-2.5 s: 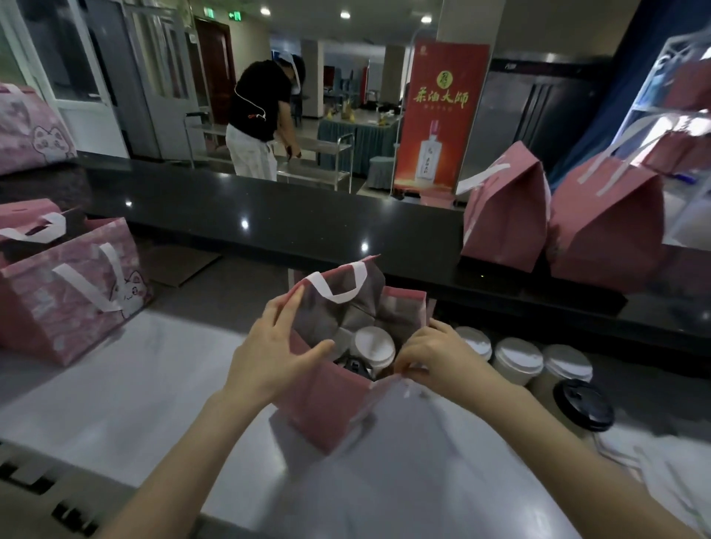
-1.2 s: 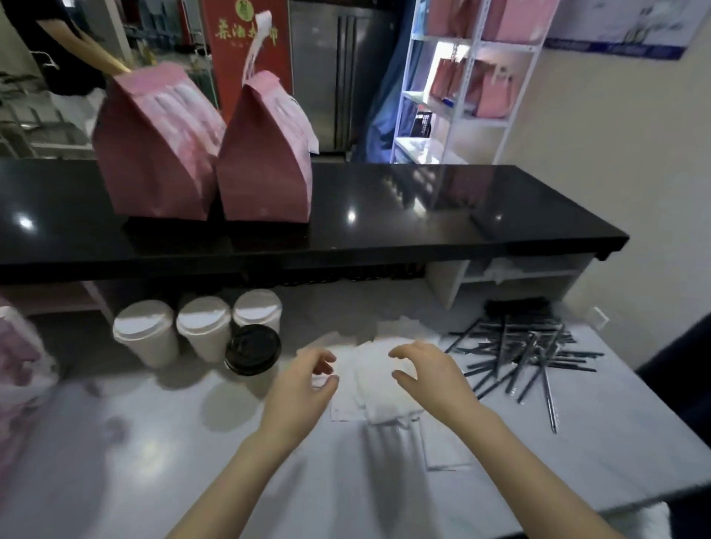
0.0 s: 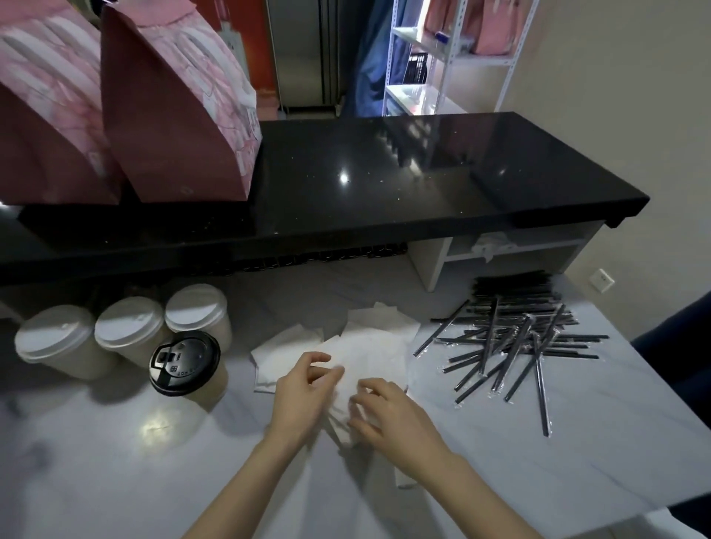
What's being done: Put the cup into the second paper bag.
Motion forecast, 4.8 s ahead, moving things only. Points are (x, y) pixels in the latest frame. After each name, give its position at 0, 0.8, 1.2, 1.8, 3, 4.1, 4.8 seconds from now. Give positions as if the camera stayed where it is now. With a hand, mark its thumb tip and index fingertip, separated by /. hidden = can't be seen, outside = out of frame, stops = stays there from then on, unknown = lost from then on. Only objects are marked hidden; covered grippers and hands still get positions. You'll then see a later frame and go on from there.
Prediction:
white tissues: (361, 372) (146, 420) outside outside outside hidden hidden
left hand: (337, 371)/(333, 363) (114, 412)/(95, 393) outside outside outside (196, 339)/(204, 327) (498, 369)/(482, 352)
right hand: (352, 415)/(350, 399) (187, 395)/(180, 398) outside outside outside (289, 359)/(281, 354) (532, 371)/(512, 336)

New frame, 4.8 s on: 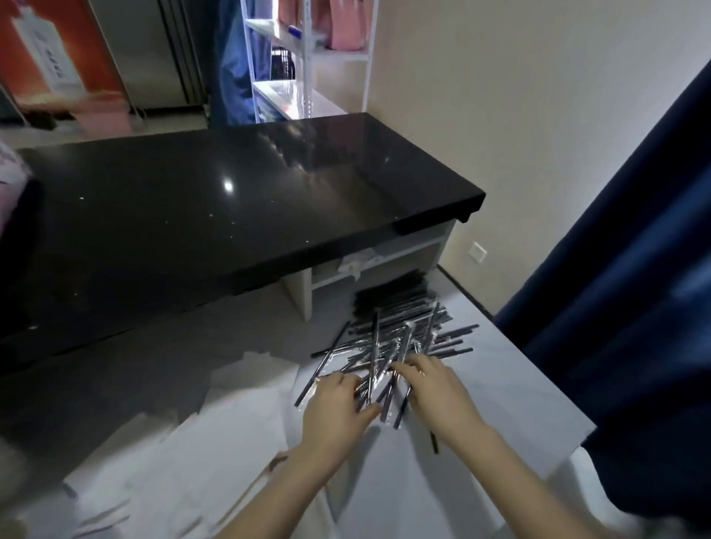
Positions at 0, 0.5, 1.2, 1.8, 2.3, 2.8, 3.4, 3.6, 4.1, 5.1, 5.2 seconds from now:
wrapped black straw: hidden (368, 371) (245, 392) outside hidden hidden hidden hidden hidden hidden hidden
left hand: (380, 400)/(364, 383) (352, 380)/(353, 379) (240, 403)/(242, 390) unknown
right hand: (414, 389)/(391, 356) (383, 384)/(377, 374) (269, 392)/(262, 380) outside unknown

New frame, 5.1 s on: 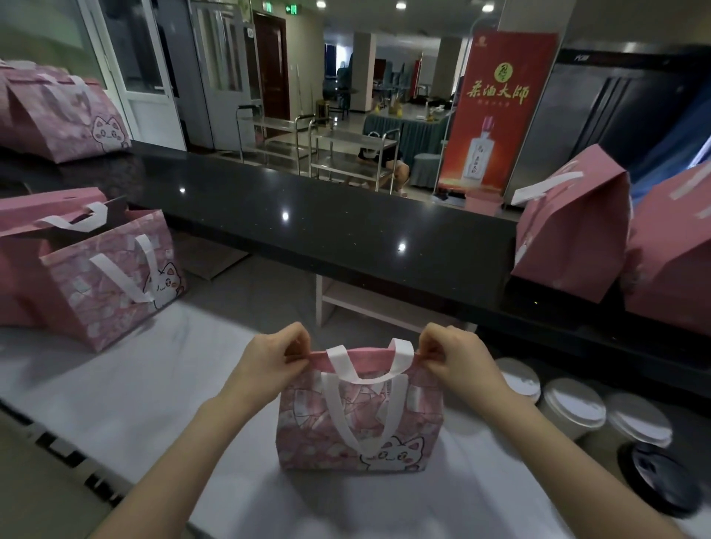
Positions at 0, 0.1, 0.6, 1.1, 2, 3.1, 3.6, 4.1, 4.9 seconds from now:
pink cat-print paper bag: (360, 411) (362, 411) (365, 411) (364, 411) (368, 415) (373, 420) (340, 423) (345, 425) (475, 217)
left hand: (306, 362)/(306, 356) (309, 360)/(308, 351) (338, 357)/(347, 344) (333, 362)/(342, 350) (356, 350)/(349, 338) (359, 448)/(343, 446) (323, 504)/(287, 450) (330, 535)/(281, 496) (432, 285)/(404, 227)
right hand: (424, 363)/(423, 357) (427, 358)/(425, 353) (391, 360)/(382, 343) (398, 360)/(387, 340) (378, 348)/(372, 329) (394, 448)/(395, 404) (357, 530)/(375, 429) (355, 525)/(373, 444) (455, 296)/(493, 237)

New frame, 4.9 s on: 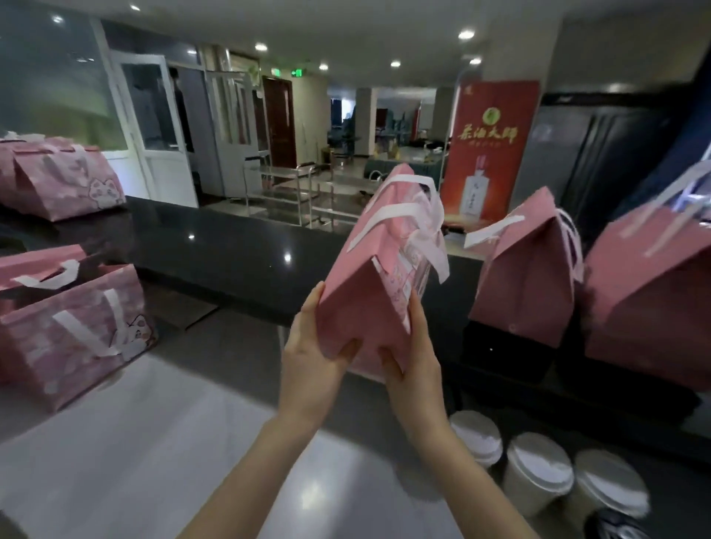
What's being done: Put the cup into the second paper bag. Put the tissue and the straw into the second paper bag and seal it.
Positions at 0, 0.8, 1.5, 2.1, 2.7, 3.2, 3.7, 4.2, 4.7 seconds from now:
pink cat-print paper bag: (380, 272) (434, 248) stops
pink cat-print paper bag: (76, 333) (76, 333) (76, 333) (76, 333) (76, 333) (82, 332) (142, 397) (308, 464) (361, 485)
left hand: (359, 338)/(322, 281) (396, 286)/(387, 241) (339, 309)/(348, 298) (52, 390)/(57, 378) outside (5, 310)/(2, 282) (57, 386)/(50, 345) (236, 459)/(240, 405) (333, 434)/(347, 372)
right hand: (383, 349)/(412, 289) (433, 290)/(457, 245) (382, 313)/(398, 288) (121, 391)/(114, 380) outside/(22, 296) (29, 342)/(28, 335) (86, 429)/(86, 427) (294, 538)/(290, 534) (398, 477)/(396, 462)

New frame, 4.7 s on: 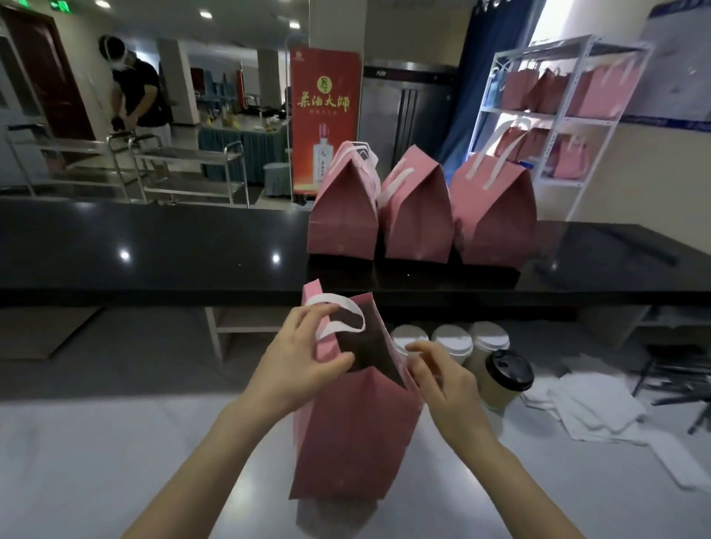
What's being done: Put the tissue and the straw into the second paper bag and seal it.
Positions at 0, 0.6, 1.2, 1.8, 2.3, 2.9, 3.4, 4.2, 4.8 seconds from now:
pink cat-print paper bag: (355, 400) (331, 404) (331, 401) (334, 388) (333, 389) (340, 397) (352, 392) (336, 383) (337, 386)
white lidded paper cup: (409, 342) (403, 353) (413, 367) (455, 317) (426, 335) (399, 402) (327, 416) (306, 417) (336, 414)
left hand: (351, 354)/(343, 306) (317, 368)/(341, 369) (346, 387)/(305, 351) (327, 380)/(299, 321) (342, 396)/(311, 320) (327, 417)/(318, 326) (321, 419)/(325, 324) (296, 421)/(298, 322) (333, 398)/(326, 322)
right hand: (413, 358)/(404, 352) (401, 359)/(393, 324) (419, 381)/(401, 343) (472, 338)/(453, 288) (442, 358)/(422, 301) (418, 425)/(385, 374) (342, 433)/(312, 394) (318, 405)/(285, 395) (463, 350)/(453, 341)

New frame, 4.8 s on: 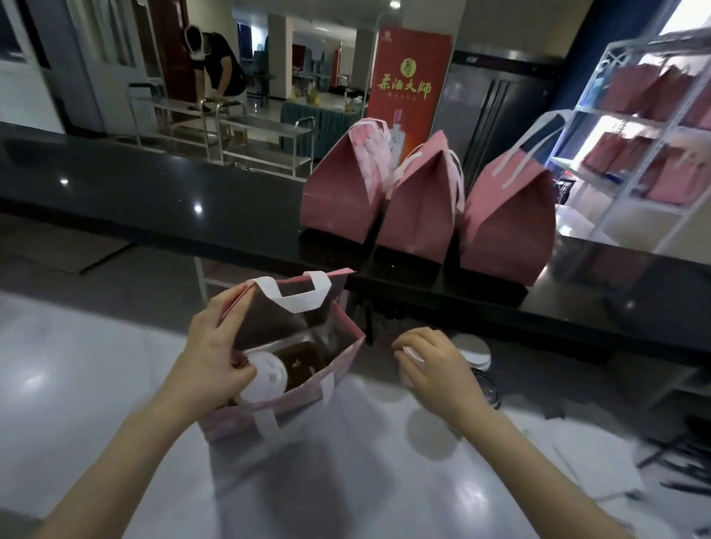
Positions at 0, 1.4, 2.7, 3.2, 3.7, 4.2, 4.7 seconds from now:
pink cat-print paper bag: (283, 358) (287, 369) (283, 350) (281, 345) (268, 346) (314, 387) (355, 403)
white lidded paper cup: (414, 358) (320, 349) (309, 363) (300, 364) (365, 360) stops
left hand: (249, 362)/(253, 287) (254, 380)/(254, 288) (242, 362)/(239, 274) (239, 353)/(237, 268) (248, 334)/(227, 260) (267, 346)/(272, 328) (332, 363)/(345, 339)
right hand: (400, 353)/(395, 341) (335, 378)/(307, 329) (321, 373)/(298, 336) (310, 369)/(290, 342) (315, 393)/(310, 383) (409, 351)/(406, 354) (434, 371)/(431, 356)

